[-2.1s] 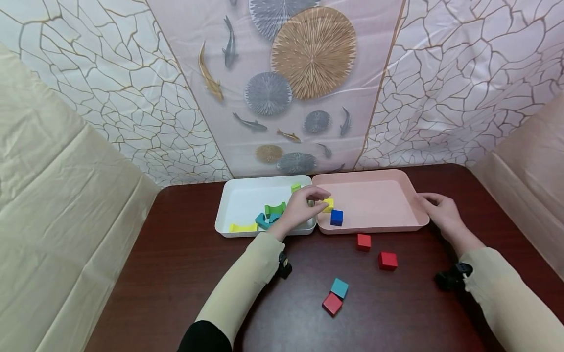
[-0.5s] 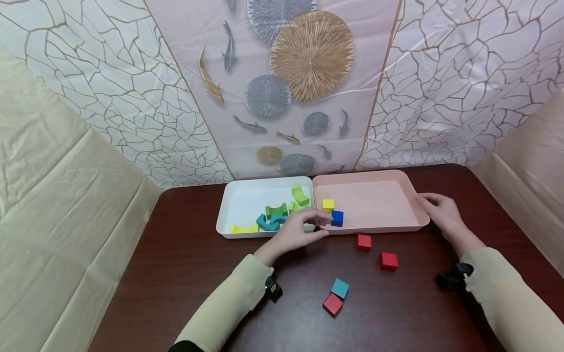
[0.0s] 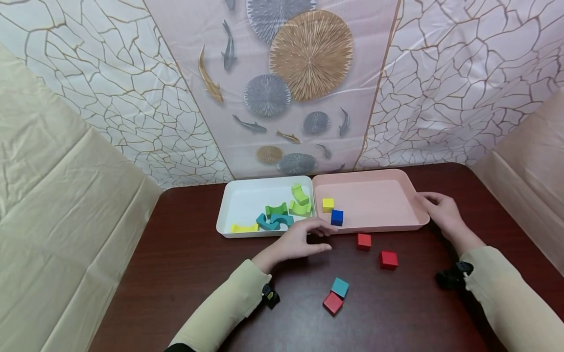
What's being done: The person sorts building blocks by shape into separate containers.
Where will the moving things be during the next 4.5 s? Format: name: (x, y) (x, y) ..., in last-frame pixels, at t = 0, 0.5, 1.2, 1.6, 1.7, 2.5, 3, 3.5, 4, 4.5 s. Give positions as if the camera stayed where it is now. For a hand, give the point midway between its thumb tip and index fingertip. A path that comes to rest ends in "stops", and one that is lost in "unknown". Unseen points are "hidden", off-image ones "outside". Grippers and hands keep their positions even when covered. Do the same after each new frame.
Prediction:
left hand: (338, 237) (340, 250) (345, 270) (346, 277) (346, 278) (347, 280) (346, 281) (344, 280) (343, 278) (344, 273)

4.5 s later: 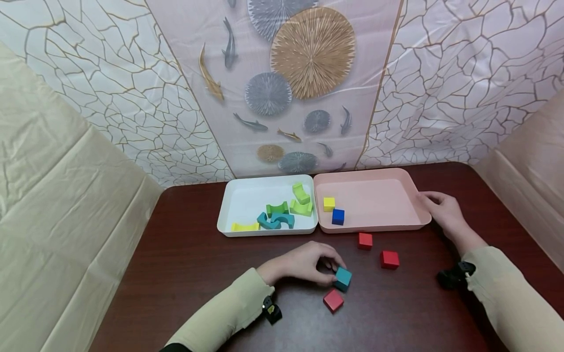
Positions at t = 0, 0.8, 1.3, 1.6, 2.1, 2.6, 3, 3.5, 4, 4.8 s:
teal cube: (343, 279) (342, 261) (341, 250) (341, 243) (343, 230) (344, 221) (346, 214) (349, 205) stops
left hand: (345, 272) (345, 256) (343, 245) (343, 238) (345, 228) (346, 218) (348, 213) (351, 203) stops

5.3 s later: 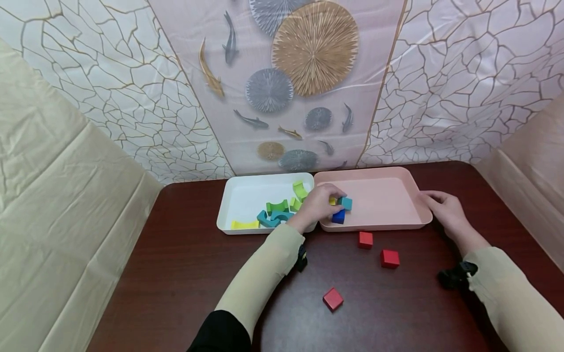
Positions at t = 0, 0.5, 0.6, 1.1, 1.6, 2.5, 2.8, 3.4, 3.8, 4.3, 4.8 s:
left hand: (350, 201) (347, 199) (347, 199) (349, 197) (350, 202) (353, 226) (351, 236) (346, 252) (346, 264) (349, 277) (346, 286)

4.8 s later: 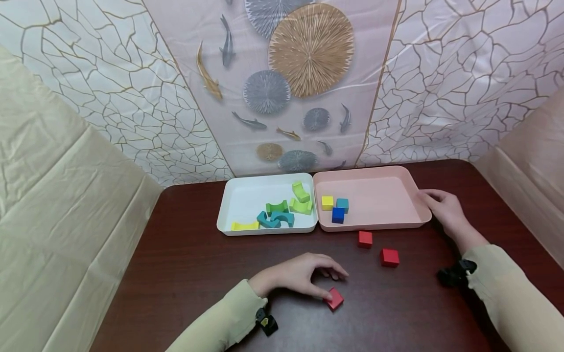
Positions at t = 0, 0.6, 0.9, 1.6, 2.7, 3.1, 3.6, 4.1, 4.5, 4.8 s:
red cube: (334, 299) (334, 299) (334, 299) (334, 296) (335, 288) (335, 283) (335, 274) (337, 260) (336, 247) (336, 234)
left hand: (345, 285) (340, 291) (339, 291) (338, 290) (339, 282) (339, 276) (339, 267) (340, 253) (340, 242) (340, 230)

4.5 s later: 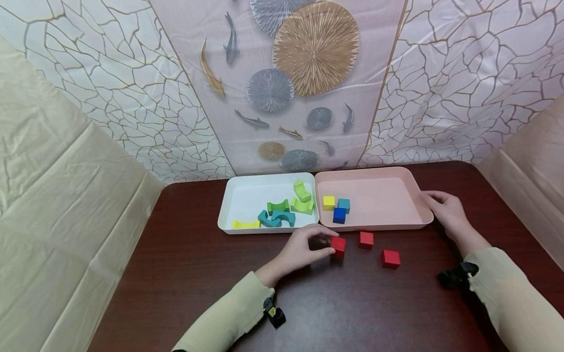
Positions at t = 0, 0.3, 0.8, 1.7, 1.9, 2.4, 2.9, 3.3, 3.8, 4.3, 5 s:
red cube: (337, 247) (337, 235) (345, 221) (352, 212) (354, 211) (355, 215) stops
left hand: (342, 242) (342, 230) (347, 218) (355, 208) (356, 208) (358, 211) (358, 215) (357, 214) (358, 212) (362, 217) (366, 224)

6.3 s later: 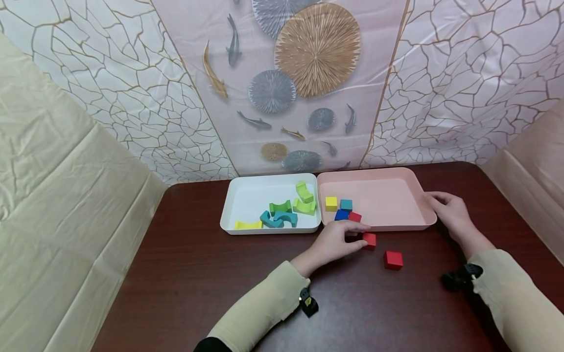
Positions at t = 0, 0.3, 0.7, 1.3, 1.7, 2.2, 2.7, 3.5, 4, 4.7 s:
red cube: (370, 241) (370, 241) (370, 240) (370, 243) (371, 243) (371, 243) (371, 244) (375, 237) (373, 230) (366, 220)
left hand: (373, 235) (373, 237) (373, 238) (376, 240) (378, 241) (377, 241) (377, 241) (380, 234) (379, 227) (372, 216)

